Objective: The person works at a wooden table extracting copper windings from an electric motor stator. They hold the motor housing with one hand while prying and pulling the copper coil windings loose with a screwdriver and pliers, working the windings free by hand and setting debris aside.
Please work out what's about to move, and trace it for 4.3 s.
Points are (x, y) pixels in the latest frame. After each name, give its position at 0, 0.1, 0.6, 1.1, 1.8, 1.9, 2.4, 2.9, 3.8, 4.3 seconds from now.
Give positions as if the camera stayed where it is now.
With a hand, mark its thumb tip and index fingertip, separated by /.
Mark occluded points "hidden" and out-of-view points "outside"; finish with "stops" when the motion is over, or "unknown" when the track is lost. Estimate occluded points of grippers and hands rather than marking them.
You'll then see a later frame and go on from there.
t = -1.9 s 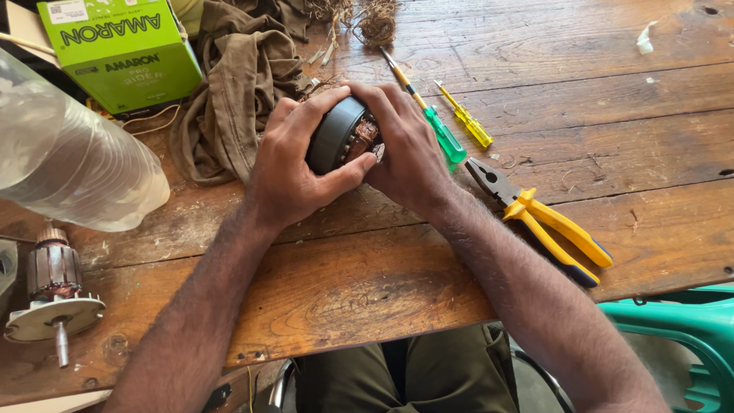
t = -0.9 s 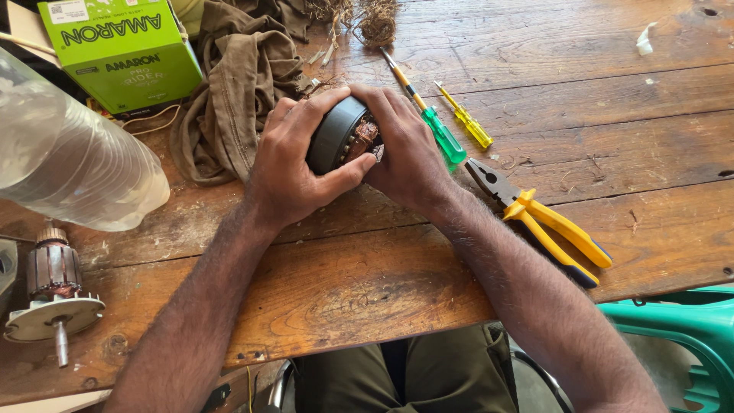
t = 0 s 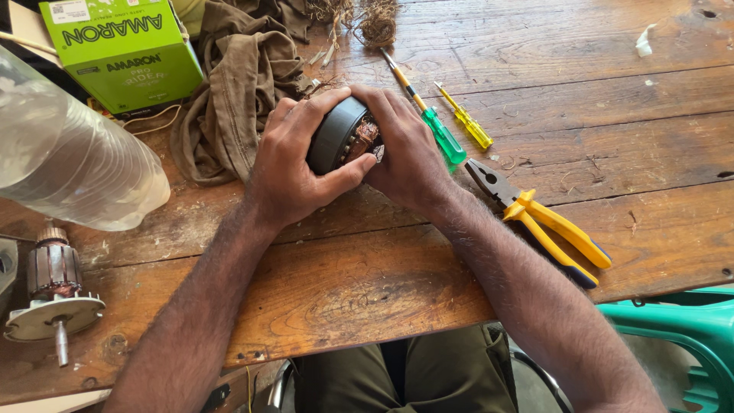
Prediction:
grey motor stator with copper windings: (344, 135) (343, 139) (344, 138) (333, 129) (325, 144) (325, 143) (328, 147) stops
left hand: (370, 162)/(346, 90) (367, 163)/(343, 93) (369, 161)/(345, 91) (359, 154)/(332, 82) (351, 163)/(321, 104) (349, 163)/(320, 106) (351, 173)/(328, 107) (349, 179)/(328, 115) stops
right hand: (355, 154)/(353, 88) (353, 155)/(351, 88) (357, 155)/(354, 86) (347, 147)/(343, 77) (339, 156)/(334, 98) (341, 156)/(334, 100) (350, 166)/(339, 103) (340, 172)/(335, 108) stops

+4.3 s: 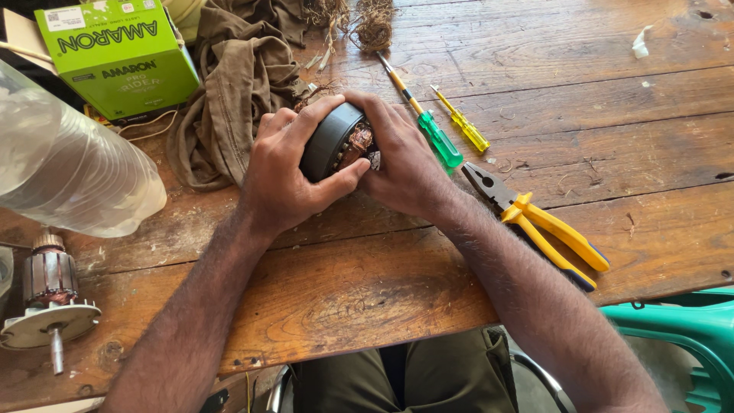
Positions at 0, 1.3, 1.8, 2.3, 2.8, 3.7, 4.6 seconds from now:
left hand: (362, 169)/(339, 99) (372, 156)/(339, 87) (371, 162)/(340, 93) (374, 164)/(345, 93) (375, 164)/(346, 95) (375, 166)/(352, 92) (371, 161)/(352, 84)
right hand: (350, 161)/(347, 93) (359, 150)/(356, 86) (361, 156)/(354, 91) (362, 160)/(355, 92) (362, 160)/(357, 93) (361, 160)/(361, 89) (366, 148)/(361, 82)

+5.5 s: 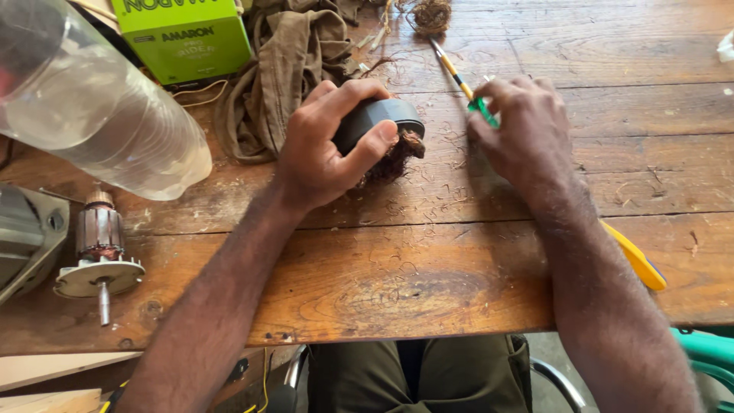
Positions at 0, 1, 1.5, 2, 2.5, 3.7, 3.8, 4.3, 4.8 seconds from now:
grey motor stator with copper windings: (382, 135) (387, 138) (388, 137) (393, 137) (390, 133) (354, 116) (356, 117) (359, 116) (366, 121)
small yellow screwdriver: hidden (514, 106) (450, 167) (440, 176) (431, 177) (401, 166) (403, 167) (396, 164) (403, 163)
green-handled screwdriver: (473, 99) (406, 107) stops
left hand: (390, 125)/(385, 98) (389, 122)/(386, 98) (391, 120)/(382, 99) (397, 121)/(385, 103) (385, 110)/(378, 102) (322, 69)/(328, 81) (327, 71)/(331, 82) (339, 78)/(337, 84) (361, 97)/(350, 85)
right hand: (476, 112)/(479, 98) (511, 113)/(520, 109) (457, 179)/(455, 172) (435, 190)/(439, 176) (424, 188)/(431, 173) (388, 170)/(401, 159) (392, 172)/(403, 163) (391, 174)/(395, 157) (393, 172)/(400, 158)

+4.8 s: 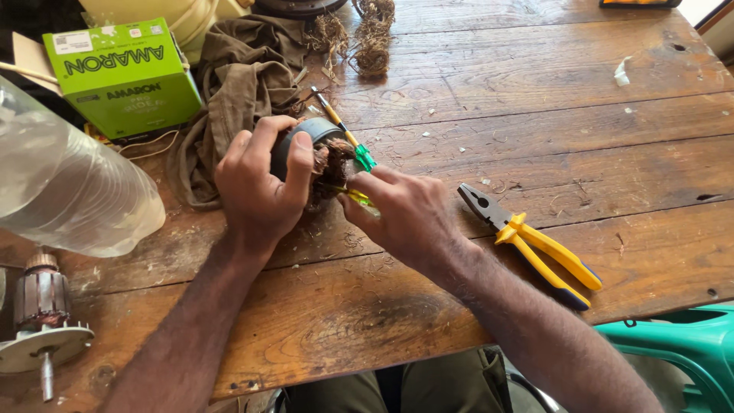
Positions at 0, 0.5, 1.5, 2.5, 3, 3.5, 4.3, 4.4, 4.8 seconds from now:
left hand: (305, 135)/(295, 125) (308, 139)/(300, 126) (297, 134)/(309, 143) (296, 131)/(308, 147) (296, 132)/(309, 143) (296, 130)/(309, 144) (296, 127)/(309, 140) (295, 128)/(307, 139) (299, 128)/(307, 145)
right hand: (346, 203)/(351, 189) (346, 197)/(353, 193) (338, 197)/(357, 201) (338, 197)/(362, 209) (339, 198)/(368, 214) (337, 195)/(365, 209) (335, 192)/(362, 204) (339, 192)/(366, 202) (341, 192)/(370, 201)

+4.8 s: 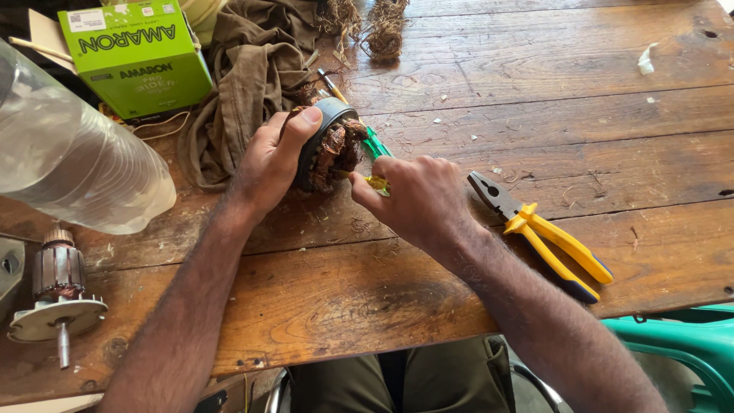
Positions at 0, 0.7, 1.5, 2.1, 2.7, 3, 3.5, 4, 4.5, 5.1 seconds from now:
left hand: (311, 112)/(319, 131) (310, 111)/(322, 121) (310, 110)/(320, 125) (309, 112)/(316, 125) (311, 112)/(319, 127) (310, 112)/(318, 125) (308, 111)/(319, 126) (310, 110)/(320, 126) (299, 103)/(324, 123) (307, 109)/(318, 130)

